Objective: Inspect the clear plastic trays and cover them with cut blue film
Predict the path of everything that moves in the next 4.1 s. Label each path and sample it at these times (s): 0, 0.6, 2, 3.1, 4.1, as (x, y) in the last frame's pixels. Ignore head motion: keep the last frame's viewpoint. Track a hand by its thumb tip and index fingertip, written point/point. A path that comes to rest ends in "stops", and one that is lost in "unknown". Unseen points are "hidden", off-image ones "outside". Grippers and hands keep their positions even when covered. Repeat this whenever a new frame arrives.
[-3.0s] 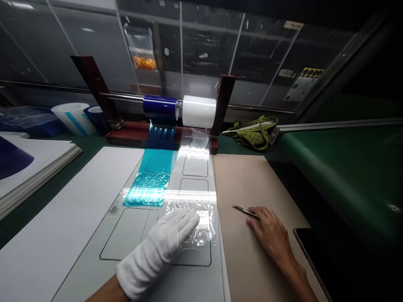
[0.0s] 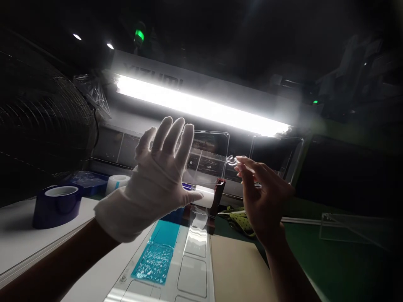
clear plastic tray: (203, 154) (209, 148) (161, 157) outside outside
clear plastic tray: (272, 161) (284, 161) (225, 150) outside outside
small curly clear plastic sprue: (232, 161) (242, 156) (187, 155) outside outside
left hand: (204, 191)/(193, 127) (206, 169)/(181, 103) (177, 178)/(162, 128) outside/(171, 273) outside/(178, 293)
right hand: (239, 166)/(234, 162) (251, 162)/(245, 157) (247, 218)/(248, 213) outside/(215, 284) outside/(202, 279)

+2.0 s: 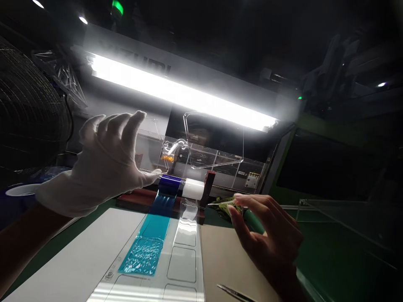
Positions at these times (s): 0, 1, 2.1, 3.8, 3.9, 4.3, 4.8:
craft knife: (237, 294) (237, 294) hidden (231, 285) (231, 284) outside outside
clear plastic tray: (142, 148) outside outside hidden outside outside outside
clear plastic tray: (214, 141) outside outside (215, 253) stops
small curly clear plastic sprue: (174, 147) outside outside (203, 243) stops
left hand: (162, 170)/(142, 114) outside/(158, 266) outside/(166, 283) unknown
right hand: (233, 208)/(234, 204) outside/(203, 271) outside/(190, 268) (227, 282)/(229, 290) (229, 285)/(227, 292) outside outside

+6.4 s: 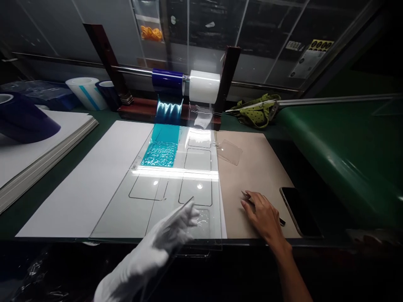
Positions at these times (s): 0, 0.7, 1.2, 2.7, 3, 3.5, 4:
clear plastic tray: (173, 243) (181, 228) (195, 185) (195, 189) stops
clear plastic tray: (230, 152) (230, 152) (230, 152) (220, 212) (207, 237) (197, 234) (204, 229)
small curly clear plastic sprue: (217, 146) (217, 146) (217, 146) (237, 198) (228, 236) (217, 223) (225, 224)
left hand: (170, 251)/(191, 204) (150, 202)/(200, 201) (83, 202)/(136, 184) (209, 254)/(182, 187) (211, 260)/(197, 194) (201, 245)/(200, 193) (200, 243)/(207, 192)
right hand: (244, 199)/(245, 193) (178, 254)/(179, 193) (202, 197)/(197, 166) (240, 192)/(233, 192) (252, 224)/(233, 222) (217, 216)/(210, 220) (224, 218)/(216, 221)

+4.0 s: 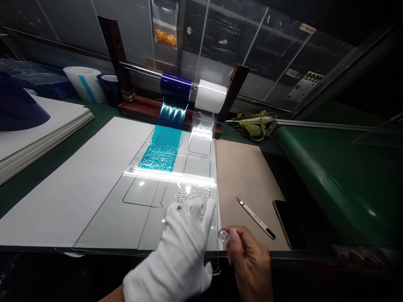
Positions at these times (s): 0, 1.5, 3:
craft knife: (256, 217) (256, 217) (215, 262)
clear plastic tray: (198, 239) hidden (187, 265)

